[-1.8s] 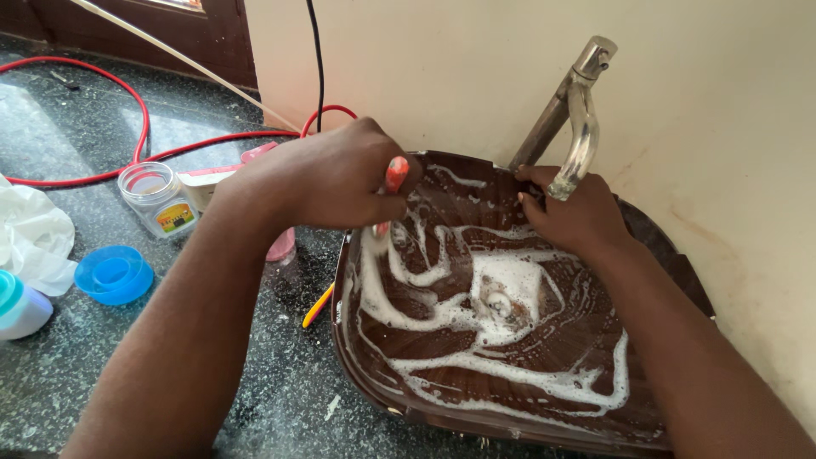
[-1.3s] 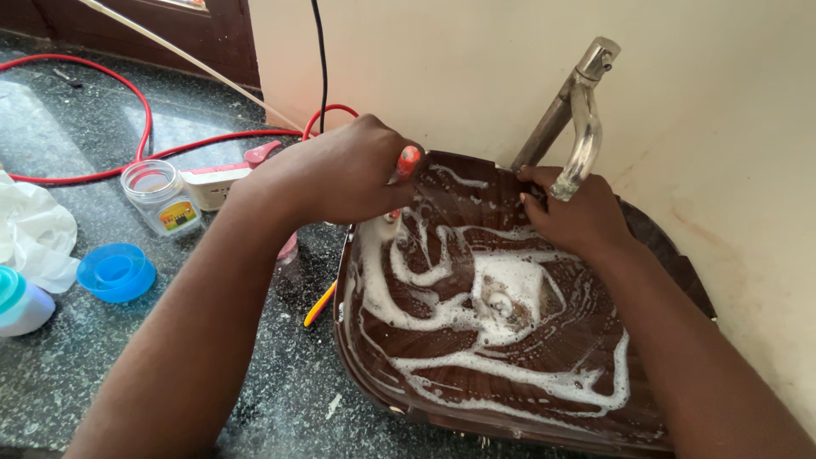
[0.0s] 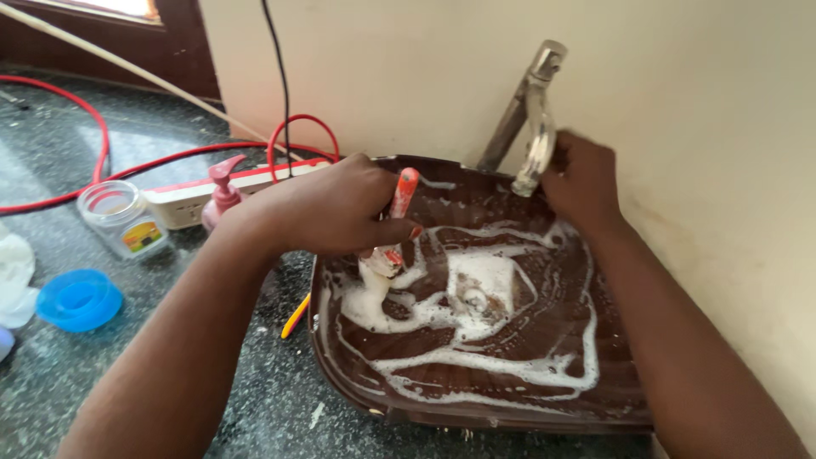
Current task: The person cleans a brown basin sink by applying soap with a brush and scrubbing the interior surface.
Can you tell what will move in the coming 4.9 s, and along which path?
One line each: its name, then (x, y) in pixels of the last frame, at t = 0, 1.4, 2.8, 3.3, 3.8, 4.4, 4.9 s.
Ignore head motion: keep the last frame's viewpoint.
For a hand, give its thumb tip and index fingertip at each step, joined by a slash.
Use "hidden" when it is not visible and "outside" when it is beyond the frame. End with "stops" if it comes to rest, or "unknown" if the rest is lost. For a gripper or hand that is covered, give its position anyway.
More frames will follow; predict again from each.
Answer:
red and white paintbrush: (391, 238) (434, 211) (452, 219) (459, 206) (464, 200) (451, 207) (451, 205)
left hand: (412, 233)/(378, 221) (432, 175)/(417, 191) (432, 189)/(413, 189) (426, 185)/(417, 181) (426, 180)/(427, 181) (418, 168)/(414, 171) (421, 170)/(416, 172)
right hand: (542, 160)/(541, 146) (554, 37)/(537, 42) (559, 65)/(551, 54) (563, 168)/(568, 157) (572, 183)/(576, 173) (561, 77)/(567, 57) (541, 63)/(556, 40)

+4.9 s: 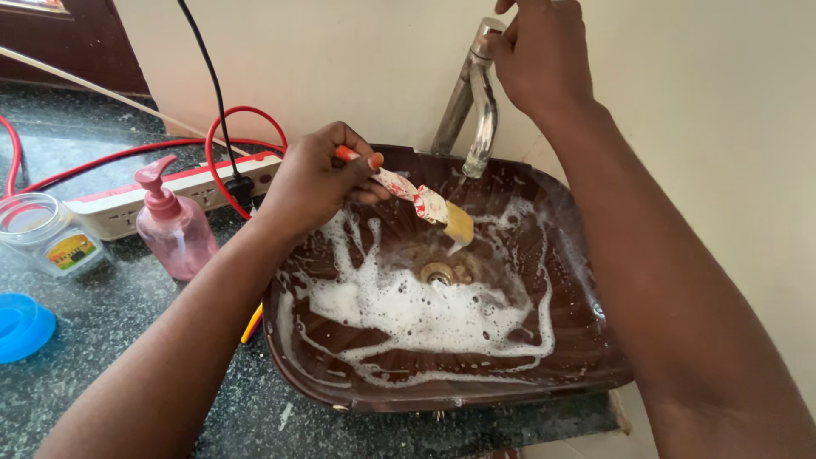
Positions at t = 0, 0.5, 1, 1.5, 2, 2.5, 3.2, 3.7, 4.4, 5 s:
red and white paintbrush: (409, 191) (380, 192) (375, 275) (315, 177) (309, 257) (338, 173) (371, 253) (374, 248) (435, 278) (441, 260)
left hand: (373, 158)/(370, 160) (360, 146)/(347, 124) (393, 217)/(390, 193) (330, 137)/(313, 111) (323, 201)/(333, 183) (344, 138)/(341, 111) (357, 251)/(365, 247) (358, 249)/(361, 242) (412, 287)/(433, 268) (449, 254)/(430, 247)
right hand: (488, 35)/(501, 10) (536, 104)/(553, 80) (508, 171)/(524, 154) (501, 179)/(519, 159) (500, 184)/(518, 164) (501, 184)/(519, 163) (507, 178)/(527, 160) (507, 178)/(527, 160) (511, 177)/(529, 160) (515, 173)/(534, 160)

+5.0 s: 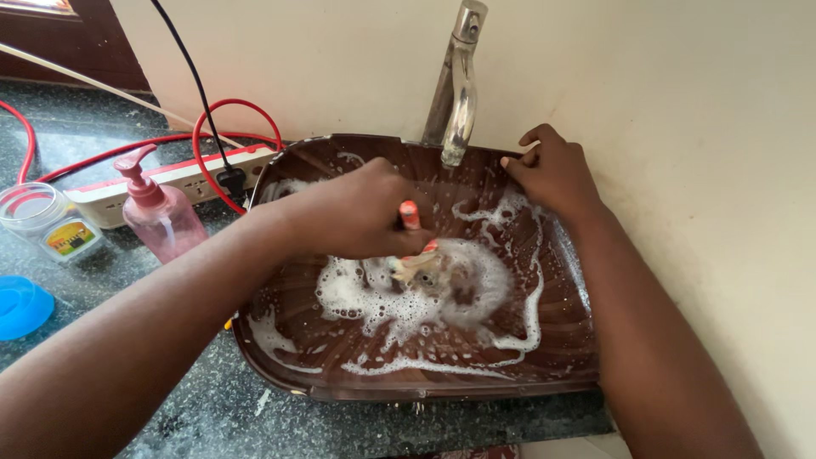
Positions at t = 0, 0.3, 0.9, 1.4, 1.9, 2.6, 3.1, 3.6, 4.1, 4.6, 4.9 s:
red and white paintbrush: (414, 245) (375, 254) (396, 253) (428, 243) (436, 240) (437, 257) (414, 264) (426, 224) (441, 238) (453, 250) (415, 251)
left hand: (422, 239)/(405, 232) (383, 277)/(391, 266) (393, 271)/(385, 260) (437, 253)/(439, 239) (435, 258)/(434, 248) (436, 277)/(425, 278) (438, 255)/(403, 257) (428, 237)/(432, 231) (463, 253)/(464, 249) (466, 263)/(460, 266) (427, 258)/(412, 240)

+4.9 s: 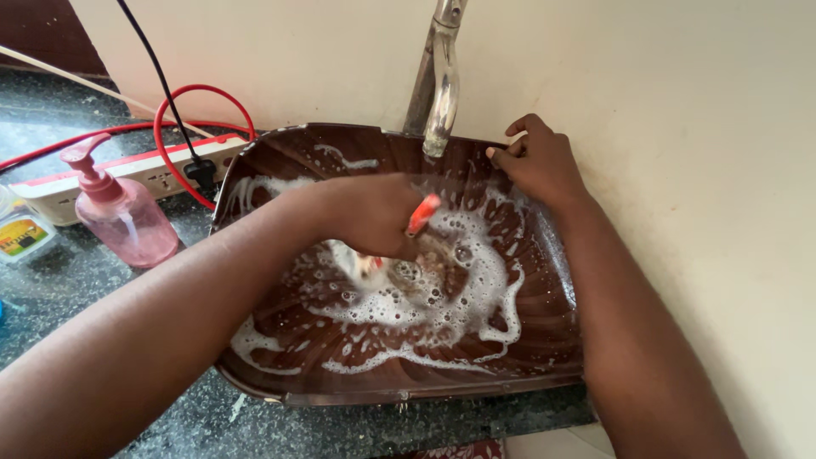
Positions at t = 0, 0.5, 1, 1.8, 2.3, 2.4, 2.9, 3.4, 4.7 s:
red and white paintbrush: (398, 242) (395, 232) (411, 245) (431, 253) (423, 280) (425, 248) (436, 255) (428, 235) (381, 216)
left hand: (411, 249)/(395, 231) (421, 242)/(403, 214) (419, 253)/(410, 246) (438, 266)/(446, 257) (425, 299)/(440, 295) (430, 271)/(439, 267) (433, 276)/(439, 275) (437, 236)/(433, 232) (387, 226)/(370, 228)

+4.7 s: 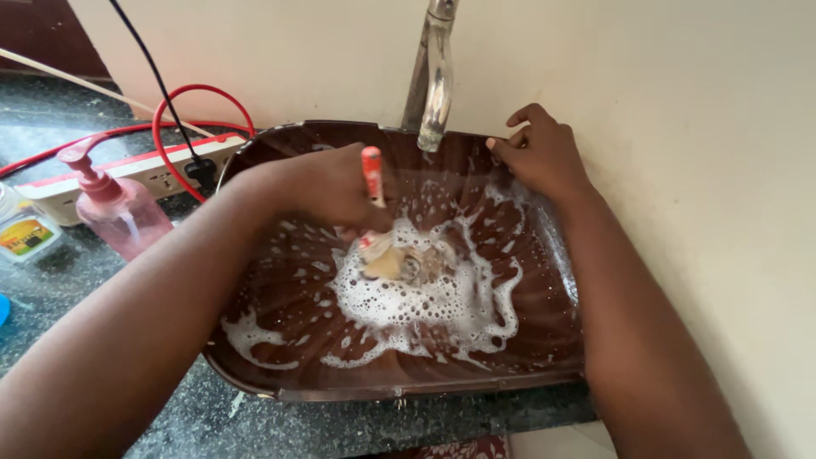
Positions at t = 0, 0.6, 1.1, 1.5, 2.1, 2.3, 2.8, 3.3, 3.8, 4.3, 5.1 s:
red and white paintbrush: (377, 214) (403, 243) (427, 250) (407, 243) (434, 261) (446, 226) (334, 250) (419, 215) (484, 282) (397, 203) (450, 193)
left hand: (383, 224)/(367, 226) (409, 249)/(399, 252) (438, 253)/(429, 264) (415, 251)/(413, 248) (451, 267)/(430, 279) (475, 239)/(469, 238) (348, 258)/(324, 254) (446, 228)/(423, 229) (501, 295)/(478, 301) (390, 211)/(392, 202) (463, 200)/(450, 198)
right hand: (492, 146)/(514, 131) (488, 146)/(510, 129) (491, 146)/(512, 131) (489, 144)/(511, 127) (495, 140)/(517, 127) (497, 143)/(521, 129) (490, 143)/(512, 127) (491, 142)/(515, 125) (501, 140)/(522, 127) (503, 138)/(526, 125) (528, 95)/(528, 123)

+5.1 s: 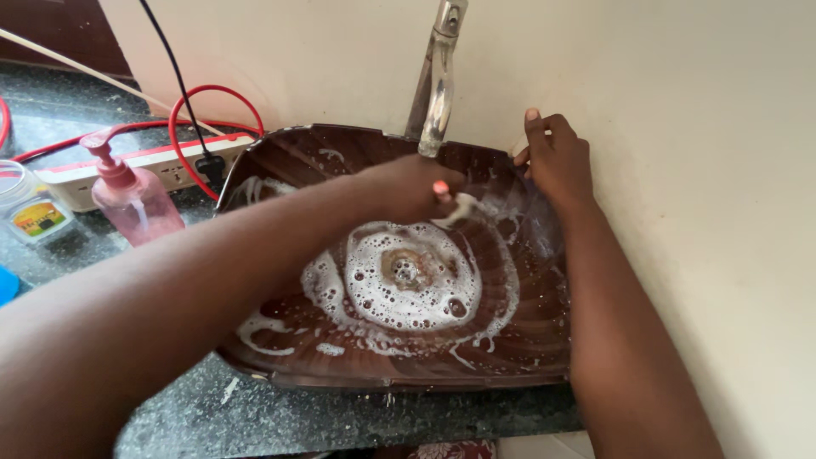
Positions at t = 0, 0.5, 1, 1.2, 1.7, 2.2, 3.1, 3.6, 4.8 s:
red and white paintbrush: (450, 200) (388, 196) (398, 189) (396, 193) (386, 207) (393, 236) (379, 203) (356, 241) (353, 182)
left hand: (462, 208)/(450, 206) (398, 222)/(378, 199) (340, 143)/(354, 134) (266, 129)/(279, 120) (281, 124)/(292, 110) (301, 121)/(310, 104) (290, 112)/(306, 100) (293, 110)/(306, 102) (293, 104)/(304, 91)
right hand: (528, 110)/(529, 138) (442, 222)/(443, 214) (378, 213)/(378, 182) (377, 213)/(379, 195) (359, 223)/(357, 205) (370, 268)/(351, 259) (360, 207)/(353, 193) (347, 239)/(322, 229) (331, 188)/(329, 175)

